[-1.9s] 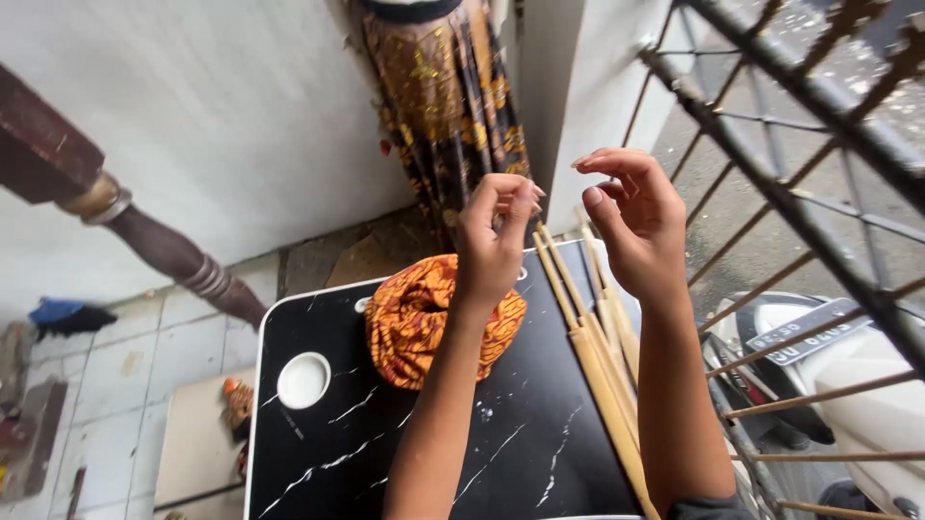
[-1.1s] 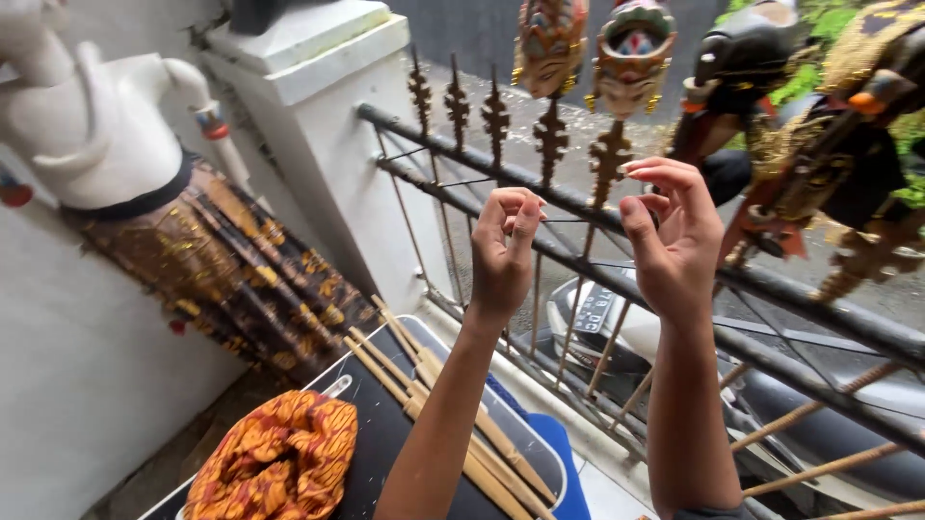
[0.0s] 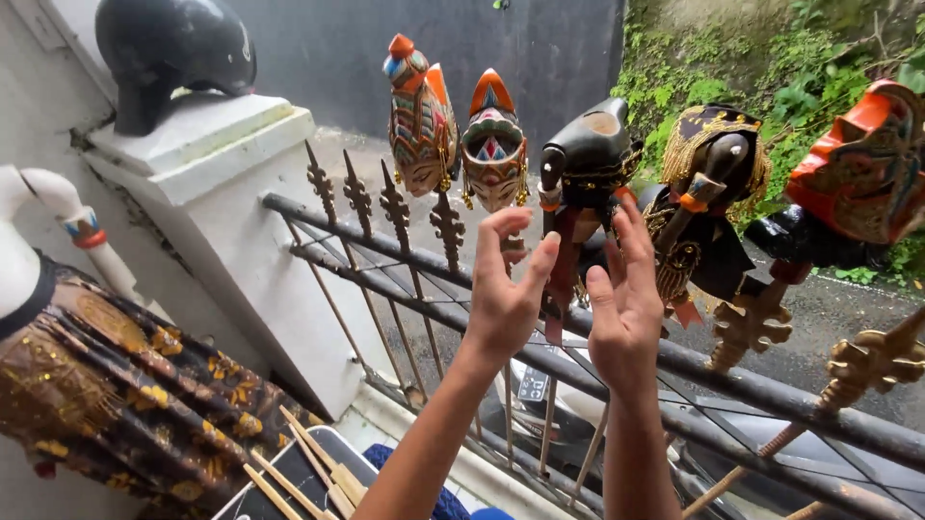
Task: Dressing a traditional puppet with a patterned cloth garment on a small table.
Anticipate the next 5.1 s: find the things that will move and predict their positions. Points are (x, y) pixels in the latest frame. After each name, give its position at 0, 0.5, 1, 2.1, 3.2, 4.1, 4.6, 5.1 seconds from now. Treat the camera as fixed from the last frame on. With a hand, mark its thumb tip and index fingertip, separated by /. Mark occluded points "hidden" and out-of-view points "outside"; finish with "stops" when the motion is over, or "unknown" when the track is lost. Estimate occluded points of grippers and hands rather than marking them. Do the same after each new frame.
headless wooden puppet torso in black and gold costume: (590, 185) (591, 177) (592, 183) (600, 183) (574, 172) (222, 388) outside outside
left hand: (555, 242)/(530, 215) (583, 198)/(564, 167) (569, 184)/(581, 178) (596, 202)/(582, 195) (559, 193)/(552, 163) (156, 430)/(177, 380) outside outside
right hand: (596, 269)/(619, 211) (606, 236)/(627, 180) (667, 253)/(629, 182) (645, 243)/(639, 189) (603, 217)/(616, 171) (204, 442)/(259, 350) outside outside/(57, 511)

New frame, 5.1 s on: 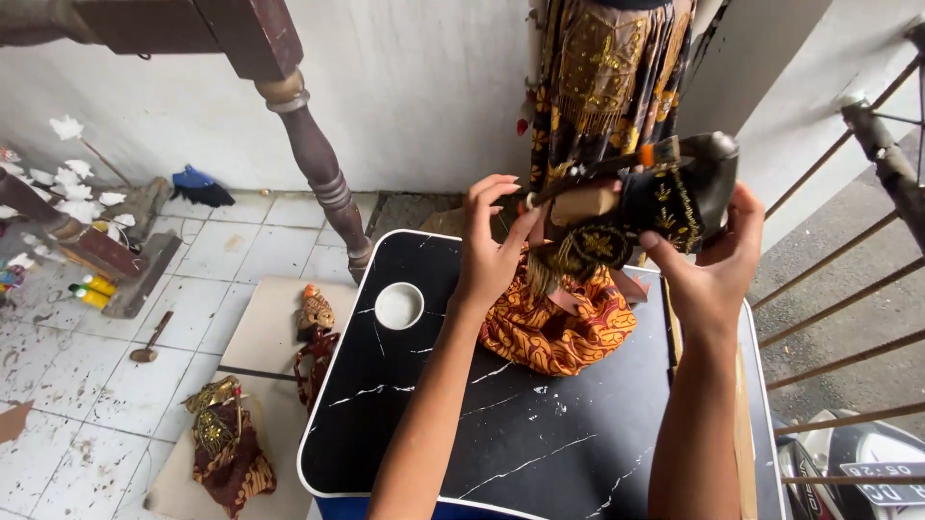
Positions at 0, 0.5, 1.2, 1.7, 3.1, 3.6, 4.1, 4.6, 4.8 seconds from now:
headless wooden puppet torso in black and gold costume: (636, 209) (605, 215) (628, 210) (624, 218) (702, 207) (663, 215) (624, 231) (597, 228) (570, 250)
orange and red batik drawstring skirt: (558, 321) (558, 321) (558, 321) (558, 321) (498, 315) (502, 322) (477, 182) (486, 216) (483, 231)
left hand: (531, 213)/(515, 188) (570, 239)/(520, 167) (541, 221)/(527, 211) (552, 239)/(537, 191) (489, 267)/(472, 237) (477, 272)/(460, 254) (451, 217)/(426, 199) (446, 208)/(432, 190) (458, 205)/(438, 193)
right hand: (648, 233)/(719, 183) (614, 251)/(665, 203) (662, 216)/(673, 206) (654, 224)/(656, 191) (722, 232)/(754, 203) (687, 230)/(712, 210) (656, 241)/(662, 210) (607, 241)/(653, 213) (581, 269)/(624, 221)

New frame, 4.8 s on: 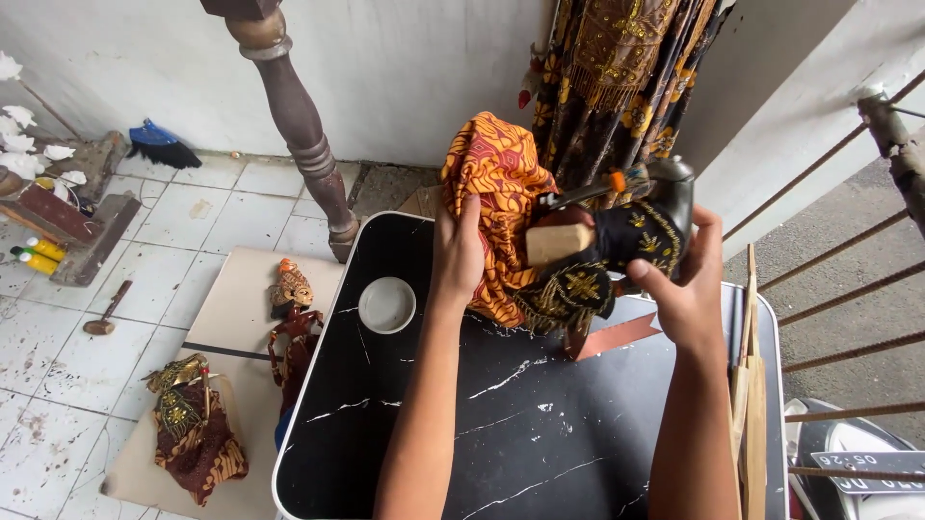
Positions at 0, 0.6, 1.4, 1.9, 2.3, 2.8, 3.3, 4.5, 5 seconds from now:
headless wooden puppet torso in black and gold costume: (607, 243) (616, 235) (623, 237) (598, 240) (594, 235) (570, 266) (595, 238) (607, 249) (612, 242)
orange and red batik drawstring skirt: (494, 214) (501, 211) (534, 225) (518, 218) (515, 226) (514, 226) (562, 246) (566, 259) (588, 243)
left hand: (480, 183)/(451, 166) (480, 188)/(479, 166) (527, 229)/(529, 202) (526, 219)/(513, 181) (517, 235)/(521, 208) (526, 251)/(529, 231) (559, 290)/(579, 271) (576, 288)/(590, 250) (580, 295)/(599, 272)
right hand: (624, 268)/(672, 212) (625, 259)/(675, 208) (640, 236)/(653, 220) (604, 240)/(599, 225) (607, 239)/(592, 223) (558, 277)/(564, 281) (595, 302)/(593, 291) (602, 321)/(602, 277) (603, 295)/(598, 247)

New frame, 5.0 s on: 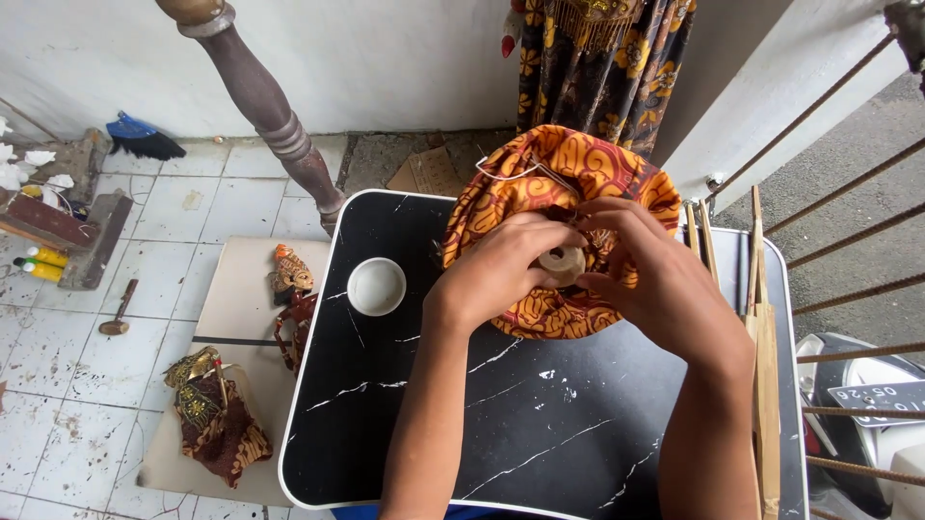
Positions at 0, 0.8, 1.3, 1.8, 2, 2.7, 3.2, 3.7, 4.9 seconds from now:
headless wooden puppet torso in black and gold costume: (561, 264) (557, 244) (564, 249) (561, 250) (564, 245) (568, 252) (568, 252) (568, 252) (557, 239)
orange and red batik drawstring skirt: (561, 231) (561, 228) (568, 234) (559, 233) (558, 229) (558, 240) (566, 246) (548, 221) (539, 246)
left hand: (564, 279)/(583, 252) (549, 283)/(560, 221) (549, 282)/(569, 227) (551, 276)/(567, 223) (569, 254)/(571, 211) (536, 226)/(523, 241) (503, 153)/(511, 174) (396, 149)/(408, 166) (507, 242)/(522, 217)
right hand: (588, 280)/(578, 228) (590, 269)/(586, 195) (609, 269)/(582, 226) (600, 261)/(590, 230) (597, 259)/(583, 227) (631, 241)/(619, 228) (627, 248)/(626, 241) (651, 231)/(634, 242) (591, 240)/(572, 225)

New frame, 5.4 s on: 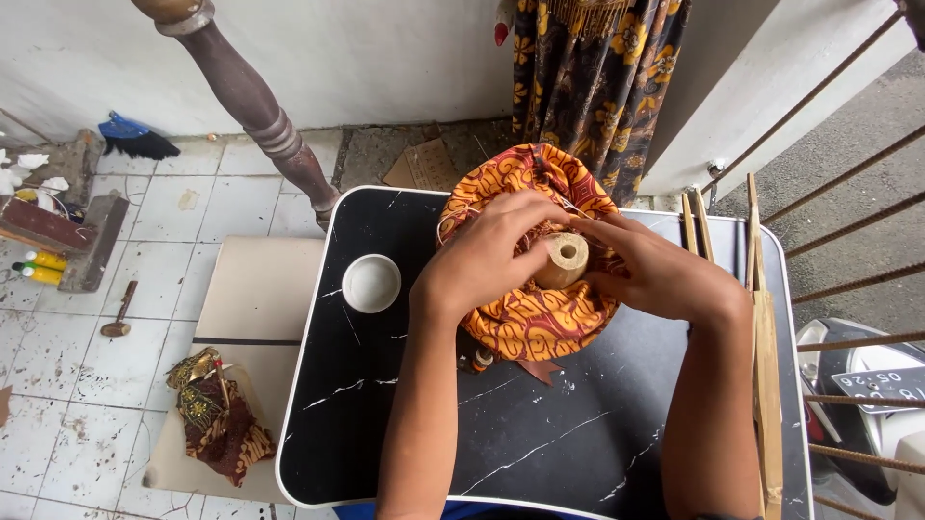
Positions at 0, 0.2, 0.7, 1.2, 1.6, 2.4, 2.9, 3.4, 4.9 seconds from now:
headless wooden puppet torso in black and gold costume: (561, 259) (566, 267) (551, 266) (540, 270) (548, 277) (542, 285) (542, 285) (542, 285) (527, 261)
orange and red batik drawstring skirt: (532, 253) (537, 260) (533, 249) (524, 256) (527, 261) (530, 262) (523, 269) (523, 267) (519, 253)
left hand: (551, 242)/(571, 212) (569, 314)/(573, 239) (544, 304)/(566, 227) (506, 286)/(514, 248) (507, 271)/(507, 264) (533, 195)/(539, 213) (529, 225)/(530, 248) (485, 218)/(480, 238) (491, 228)/(493, 210)
right hand: (590, 284)/(564, 229) (584, 294)/(567, 233) (572, 298)/(573, 248) (576, 275)/(576, 249) (576, 290)/(578, 257) (575, 230)/(598, 270) (572, 259)/(590, 282) (585, 266)/(591, 281) (551, 285)/(567, 243)

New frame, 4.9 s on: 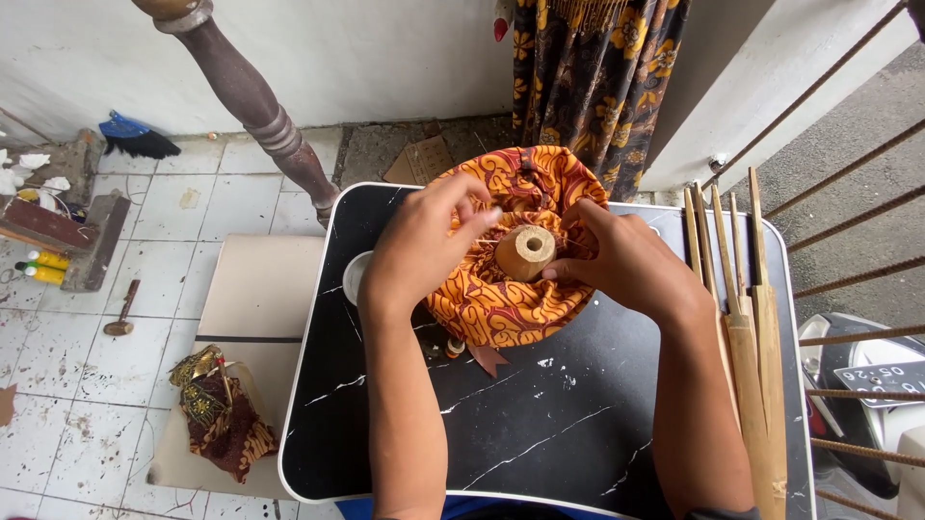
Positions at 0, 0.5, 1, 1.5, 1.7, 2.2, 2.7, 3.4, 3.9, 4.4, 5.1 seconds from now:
orange and red batik drawstring skirt: (517, 246) (509, 249) (506, 245) (508, 234) (509, 237) (516, 252) (521, 262) (511, 259) (514, 255) (517, 258) (492, 280)
left hand: (489, 219)/(491, 202) (542, 261)/(546, 224) (534, 257)/(536, 222) (522, 234)/(501, 202) (523, 241)/(492, 227) (515, 211)/(491, 241) (526, 171)/(523, 221) (508, 188)/(486, 224) (492, 182)/(472, 216) (476, 188)/(463, 227) (530, 174)/(542, 180)
right hand: (550, 277)/(566, 235) (595, 255)/(583, 227) (678, 187)/(685, 169) (564, 244)/(562, 240) (561, 234)/(562, 240) (559, 213)/(566, 221) (553, 216)/(551, 230) (552, 213)/(555, 236) (568, 209)/(569, 228) (574, 203)/(574, 224) (505, 253)/(507, 263)

